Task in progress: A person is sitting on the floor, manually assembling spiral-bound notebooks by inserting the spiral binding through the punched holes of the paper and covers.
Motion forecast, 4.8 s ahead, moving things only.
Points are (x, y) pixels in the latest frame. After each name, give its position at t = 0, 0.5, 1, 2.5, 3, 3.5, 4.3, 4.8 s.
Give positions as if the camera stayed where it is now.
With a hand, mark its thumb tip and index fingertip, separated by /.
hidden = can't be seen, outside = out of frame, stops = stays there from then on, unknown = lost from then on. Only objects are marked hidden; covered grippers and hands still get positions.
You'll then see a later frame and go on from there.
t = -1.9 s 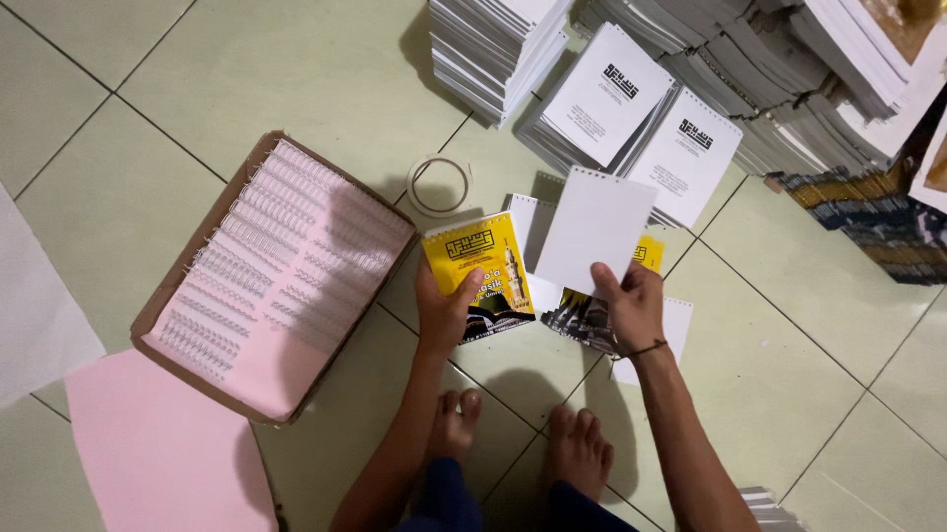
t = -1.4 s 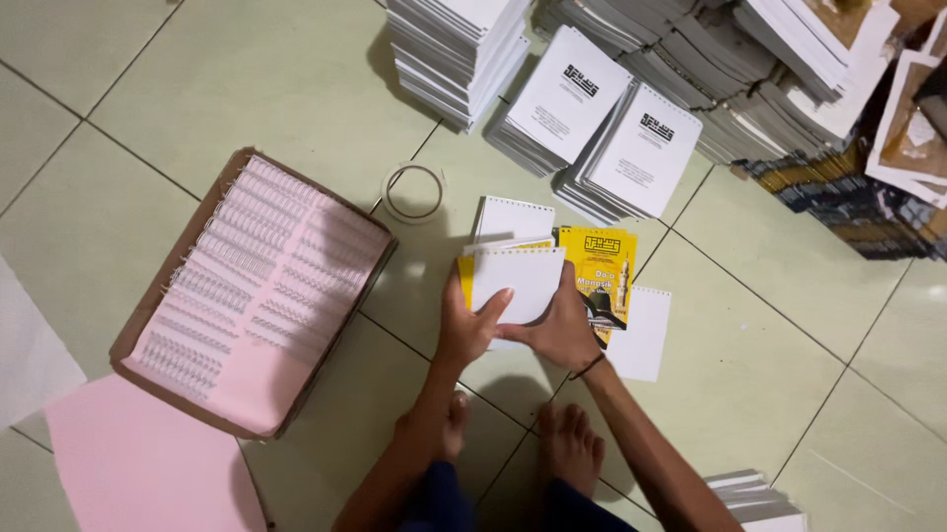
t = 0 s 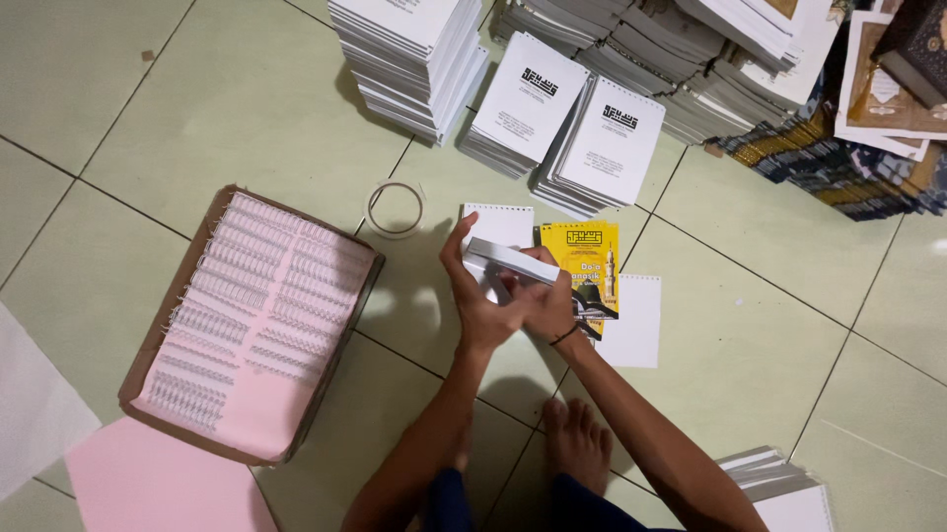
punched notebook page stack with covers: (511, 266) (510, 273) (514, 277) (226, 417) (172, 516) (202, 472) (360, 305) (371, 318)
white spiral wire binding: hidden hidden hidden hidden hidden (264, 370) (464, 366) (479, 393)
left hand: (552, 286)/(468, 225) (546, 280)/(463, 243) (505, 269)/(479, 257) (236, 413)/(181, 405) (175, 510)/(112, 511) (206, 468)/(153, 466) (371, 307)/(339, 287) (375, 320)/(346, 304)
right hand: (492, 279)/(504, 265) (493, 282)/(502, 269) (505, 308)/(505, 292) (329, 388)/(317, 369) (284, 394)/(293, 368) (274, 386)/(280, 371) (499, 373)/(489, 341) (475, 390)/(467, 376)

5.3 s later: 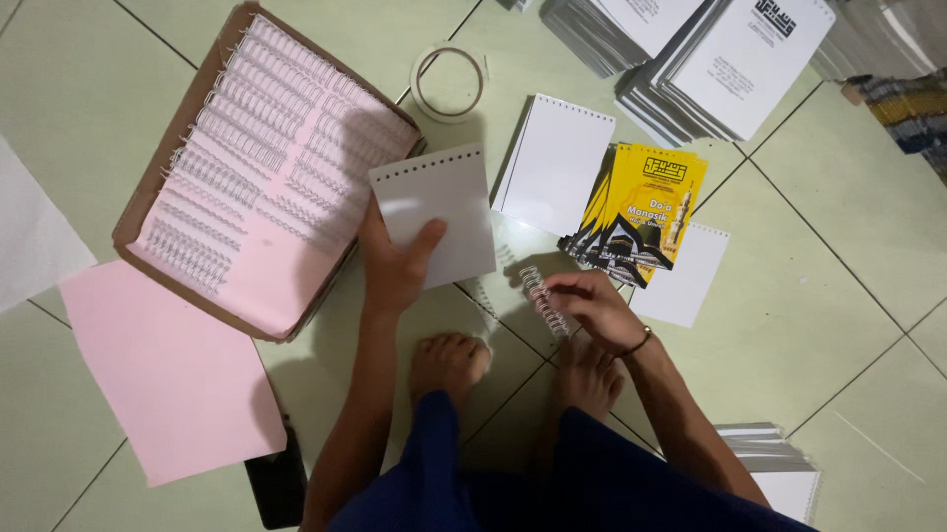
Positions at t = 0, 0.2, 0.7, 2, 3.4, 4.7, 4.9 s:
punched notebook page stack with covers: (435, 217) (447, 222) (521, 261) (552, 311) (534, 307) (557, 286) (569, 277)
white spiral wire binding: (545, 301) (569, 292) (610, 267) (575, 263) (570, 263) (596, 259) (613, 250)
left hand: (442, 221)/(418, 184) (460, 227)/(427, 196) (522, 266)/(506, 229) (549, 323)/(542, 267) (532, 314)/(525, 254) (541, 290)/(545, 236) (551, 280)/(566, 225)
right hand: (544, 300)/(533, 287) (579, 296)/(567, 261) (603, 290)/(626, 274) (565, 274)/(559, 268) (566, 279)/(586, 284) (608, 302)/(611, 292) (626, 284)/(627, 279)

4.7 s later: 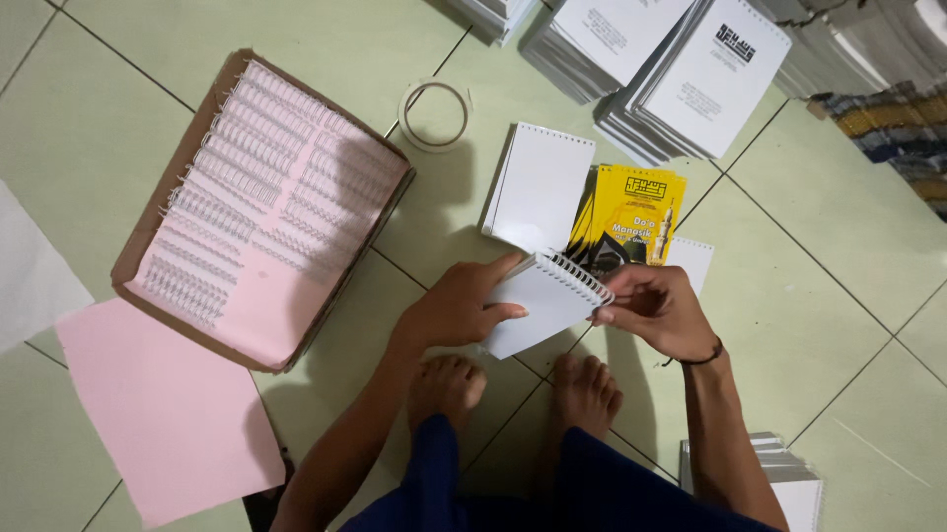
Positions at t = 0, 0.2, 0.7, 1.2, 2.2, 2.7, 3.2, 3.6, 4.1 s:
punched notebook page stack with covers: (543, 304) (554, 295) (613, 260) outside (860, 268) (845, 282) (823, 254) (900, 245) (862, 252)
white spiral wire binding: (579, 276) (594, 267) (677, 239) hidden outside outside outside outside outside
left hand: (528, 309)/(529, 256) (537, 299)/(548, 245) (585, 271)/(627, 203) unknown
right hand: (593, 317)/(596, 307) (609, 300)/(610, 294) (674, 275)/(687, 269) unknown

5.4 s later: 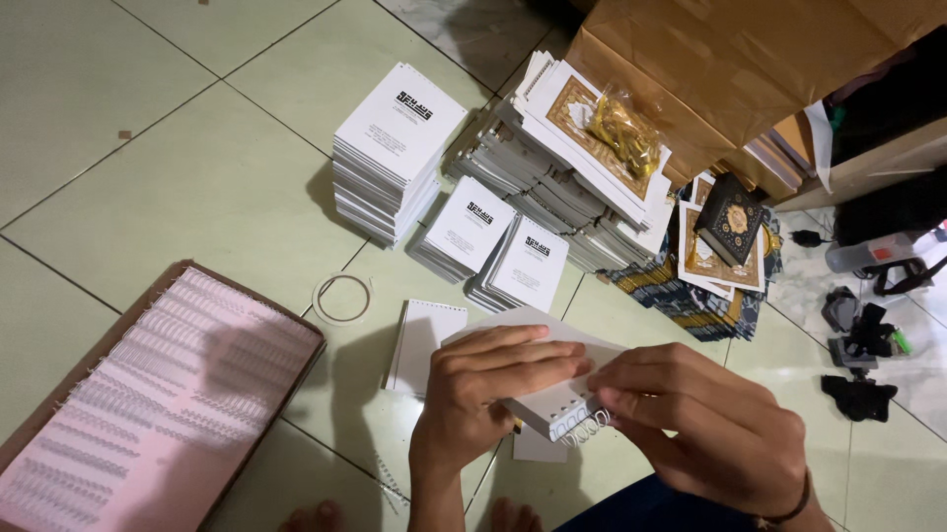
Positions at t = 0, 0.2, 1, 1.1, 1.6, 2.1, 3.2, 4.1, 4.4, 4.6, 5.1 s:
punched notebook page stack with covers: (545, 372) (545, 373) (541, 371) (542, 373) (541, 372) (547, 368) (605, 386) (633, 413) (647, 409) (643, 419) (645, 396)
white spiral wire binding: (589, 426) (590, 431) (588, 413) (585, 413) (582, 412) (597, 405) (634, 419) (674, 483) (672, 467) (684, 444) (663, 402)
left hand: (509, 378)/(579, 360) (527, 416)/(581, 365) (495, 391)/(571, 355) (495, 391)/(574, 352) (492, 379)/(570, 351) (500, 380)/(580, 351) (575, 372)/(636, 375) (624, 399)/(665, 422) (600, 429)/(664, 419) (594, 427)/(658, 398) (661, 417)/(670, 387)
right hand: (595, 406)/(607, 399) (603, 414)/(612, 417) (601, 404)/(606, 390) (604, 397)/(607, 386) (606, 395)/(606, 378) (621, 393)/(634, 379) (685, 402)/(695, 405) (751, 454)/(767, 489) (724, 488)/(732, 477) (714, 468)/(728, 453) (694, 424)/(703, 407)

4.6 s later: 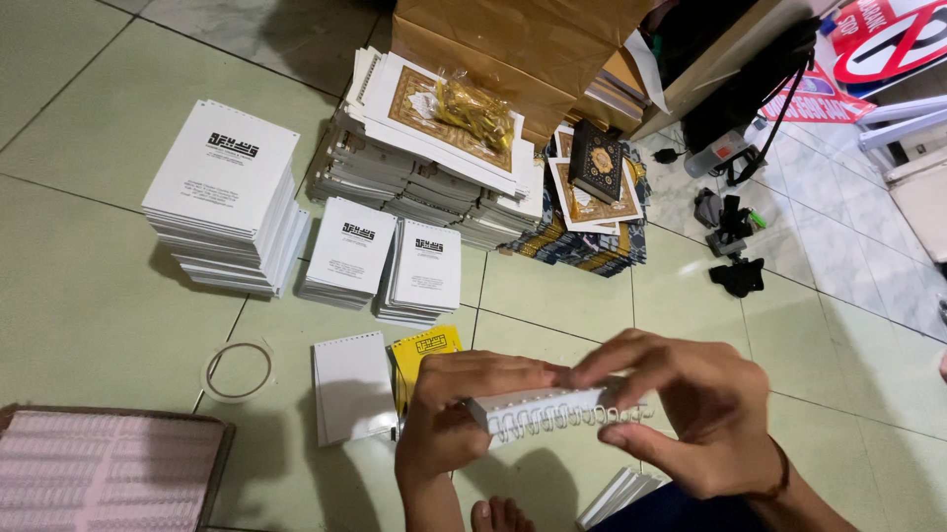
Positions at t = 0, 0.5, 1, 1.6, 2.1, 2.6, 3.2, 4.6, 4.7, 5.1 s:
punched notebook page stack with covers: (536, 405) (538, 376) (540, 355) (556, 351) (570, 384) (585, 384) (584, 369) (582, 368) (587, 362) (588, 341)
white spiral wire binding: (570, 421) (554, 376) (512, 310) (514, 326) (522, 357) (525, 360) (526, 346) (519, 336) (521, 325) (525, 307)
left hand: (502, 423)/(548, 376) (561, 386)/(562, 355) (492, 335)/(484, 303) (523, 348)/(505, 315) (545, 387)/(533, 361) (532, 380)/(522, 344) (541, 352)/(528, 342) (541, 335)/(513, 316) (541, 345)/(519, 310) (540, 333)/(513, 308)
right hand: (599, 435)/(609, 414) (579, 393)/(583, 374) (567, 362)/(555, 352) (580, 358)/(580, 352) (591, 376)/(591, 385) (599, 376)/(597, 377) (594, 360)/(604, 364) (585, 363)/(594, 355) (594, 353)/(592, 355) (598, 336)/(592, 335)

